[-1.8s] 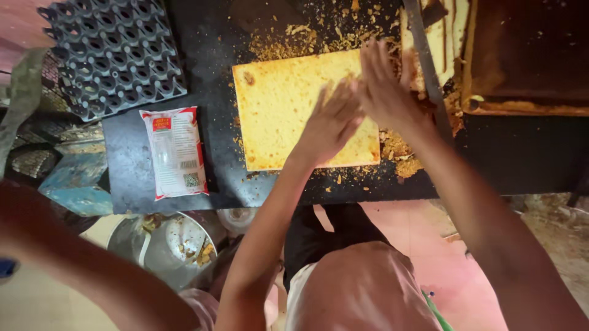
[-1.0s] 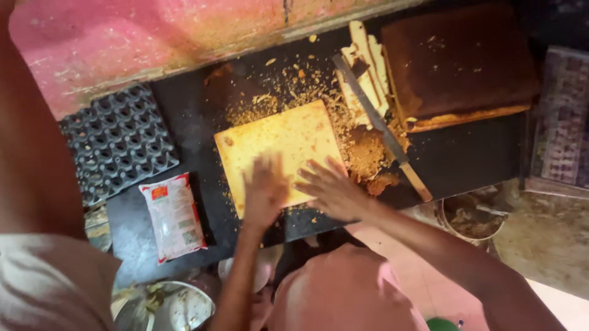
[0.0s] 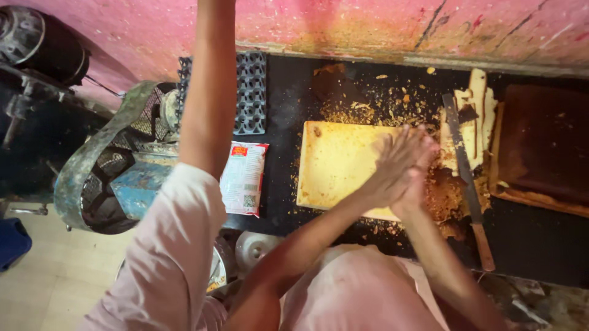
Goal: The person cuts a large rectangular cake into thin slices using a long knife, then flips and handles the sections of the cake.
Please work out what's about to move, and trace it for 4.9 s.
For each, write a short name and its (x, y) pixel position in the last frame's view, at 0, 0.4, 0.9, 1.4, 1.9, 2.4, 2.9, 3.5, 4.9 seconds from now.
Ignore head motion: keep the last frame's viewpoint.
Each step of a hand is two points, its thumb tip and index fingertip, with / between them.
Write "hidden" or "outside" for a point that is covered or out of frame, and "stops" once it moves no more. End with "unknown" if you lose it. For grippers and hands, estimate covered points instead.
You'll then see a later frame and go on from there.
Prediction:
white and red plastic packet: (243, 178) (243, 178) (238, 167) outside hidden hidden hidden hidden hidden
dark plastic egg tray: (230, 94) (230, 94) (230, 94) (230, 94) (230, 94) (226, 65) (322, 137) outside hidden
left hand: (418, 173)/(418, 137) (358, 162)/(340, 127) (232, 174)/(212, 157) outside (178, 62)/(173, 62) (220, 72)/(236, 72) (293, 186)/(300, 179) (374, 328)/(380, 315) (362, 147)/(361, 120)
right hand: (443, 156)/(414, 135) (388, 169)/(392, 142) (392, 150)/(395, 145) (415, 83)/(415, 81) (436, 143)/(443, 144) (425, 190)/(430, 185) (416, 259)/(416, 238) outside (340, 199)/(350, 173)

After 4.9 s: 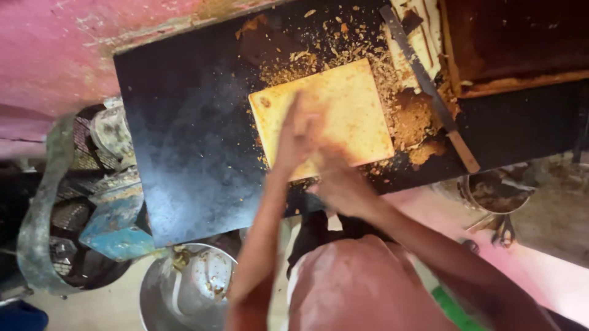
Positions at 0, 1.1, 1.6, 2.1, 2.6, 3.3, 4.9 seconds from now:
yellow sponge cake slab: (322, 120) (317, 135) (311, 138) (316, 136) (321, 133) (320, 105) (187, 151)
left hand: (317, 124)/(301, 96) (275, 113)/(246, 99) (349, 134)/(350, 119) (265, 112)/(256, 117) (277, 122)/(256, 111) (283, 143)/(237, 106) (269, 168)/(254, 148)
right hand: (322, 185)/(318, 155) (335, 94)/(344, 73) (335, 100)/(337, 72) (335, 78)/(362, 55) (345, 83)/(366, 69) (367, 99)/(390, 22) (307, 108)/(307, 91)

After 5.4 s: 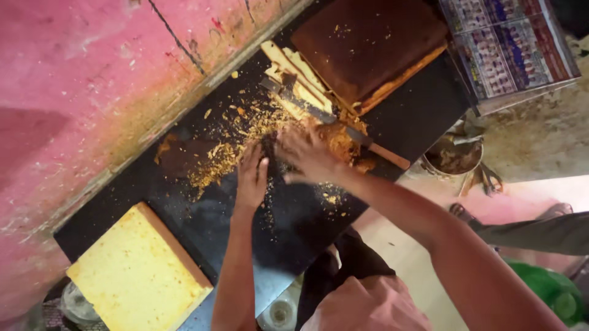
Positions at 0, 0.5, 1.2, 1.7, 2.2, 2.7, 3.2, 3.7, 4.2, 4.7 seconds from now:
long knife with wooden handle: (337, 124) (335, 131) (333, 140) (318, 144) (219, 249) (223, 232) (281, 187) (283, 157) (298, 186) (298, 186)
pile of cake crumbs: (331, 140) (299, 169) (299, 169) (299, 169) (299, 169) (299, 169) (295, 157) (284, 117) stops
left hand: (263, 165)/(254, 149) (253, 204)/(230, 187) (251, 132)/(237, 117) (240, 240)/(234, 241) (236, 296)/(217, 293) (245, 293)/(227, 286) (242, 294)/(228, 286) (259, 255)/(246, 249) (311, 173)/(304, 171) (337, 151)/(326, 141)
right hand: (285, 187)/(273, 160) (294, 127)/(261, 117) (351, 160)/(350, 138) (332, 172)/(333, 163) (231, 256)/(208, 236) (232, 240)/(213, 215) (292, 202)/(293, 186) (309, 173)/(308, 169) (329, 226)/(317, 219) (394, 141)/(386, 147)

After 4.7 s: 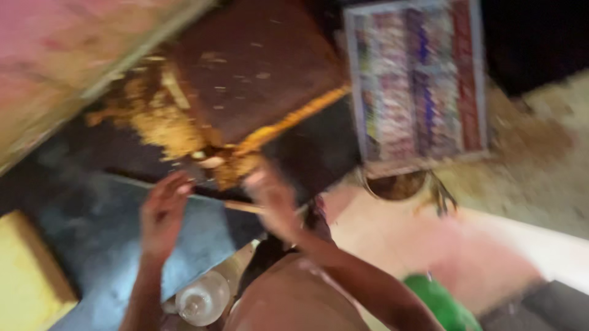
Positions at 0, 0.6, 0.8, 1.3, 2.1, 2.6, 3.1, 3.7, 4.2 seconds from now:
brown-crusted cake slab: (253, 69) (234, 70) (226, 57) (225, 54) (225, 54) (226, 36) (237, 29) (224, 31) (214, 11)
brown-crusted cake slab with orange edge: hidden (221, 134) (221, 134) (221, 134) (245, 97) (250, 83) (248, 81) (253, 84) (249, 72)
left hand: (184, 191)/(182, 175) (204, 118)/(206, 119) (181, 99)/(192, 108) (200, 153)/(201, 148) (209, 127)/(223, 130) (189, 100)/(187, 117) (152, 36)/(172, 46) (149, 93)/(183, 65) (139, 34)/(171, 4)
right hand: (256, 182)/(250, 187) (297, 62)/(318, 57) (310, 33)/(330, 36) (332, 119)/(339, 110) (334, 88)/(325, 91) (282, 72)/(281, 76) (283, 79)/(284, 79) (285, 88)/(286, 88) (285, 90)/(286, 89)

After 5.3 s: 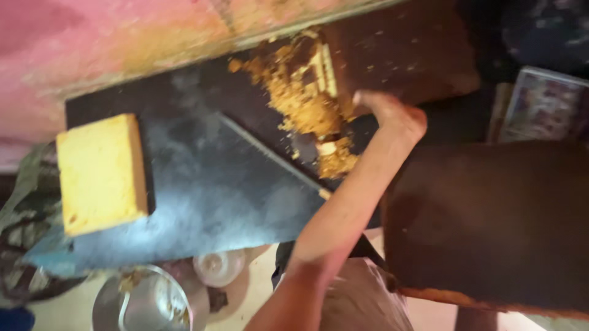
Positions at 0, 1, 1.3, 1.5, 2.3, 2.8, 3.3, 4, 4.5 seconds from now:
long knife with wooden handle: (290, 168) (290, 168) (289, 157) (304, 156) (274, 118) (264, 138) (258, 163) (260, 164) (255, 148)
brown-crusted cake slab with orange edge: (492, 225) (150, 230) (99, 250) (135, 239) (175, 161) (192, 165) (188, 145) stops
left hand: (354, 87)/(386, 76) (117, 224)/(161, 204) (126, 219)/(163, 203) (130, 217)/(163, 201) (198, 165)/(184, 139) (222, 134)/(204, 106) (240, 107)/(233, 88) (236, 104)/(231, 87) (234, 102)/(230, 86)
right hand: (369, 180)/(370, 172) (264, 216)/(273, 199) (313, 188)/(316, 172) (325, 189)/(330, 180) (274, 167)/(279, 156) (257, 177)/(260, 160) (260, 206)/(262, 179) (266, 219)/(270, 193) (263, 200)/(266, 174)

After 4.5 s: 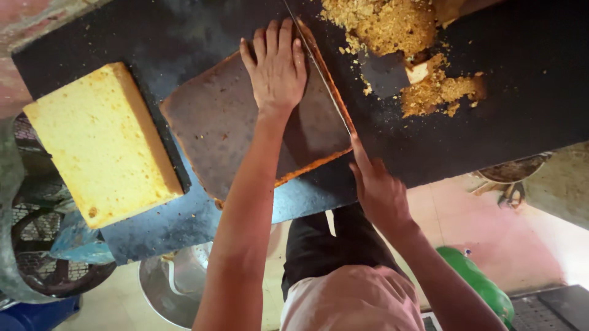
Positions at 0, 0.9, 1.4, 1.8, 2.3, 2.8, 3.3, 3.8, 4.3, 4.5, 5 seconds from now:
long knife with wooden handle: (339, 106) (347, 126) (372, 149) (374, 99) (374, 99) (387, 99) (345, 135) (328, 134) (336, 137) (327, 99) (331, 137)
brown-crusted cake slab with orange edge: (258, 112) (258, 112) (258, 112) (263, 120) (248, 117) (264, 100) stops
long strip of cake crust: hidden (327, 80) (341, 69) (358, 37) stops
left hand: (297, 44)/(286, 20) (292, 41)/(280, 15) (292, 40)/(283, 14) (226, 72)/(212, 69) (231, 168)/(195, 157) (266, 134)/(241, 100) (292, 50)/(278, 12) (293, 30)/outside (298, 26)/outside stops
right hand: (355, 170)/(359, 139) (367, 188)/(367, 165) (393, 212)/(393, 185) (321, 188)/(355, 161) (302, 100)/(311, 70) (417, 148)/(433, 118) (347, 195)/(359, 165) (335, 196)/(339, 168) (341, 204)/(346, 174) (333, 171)/(338, 143) (341, 200)/(346, 174)

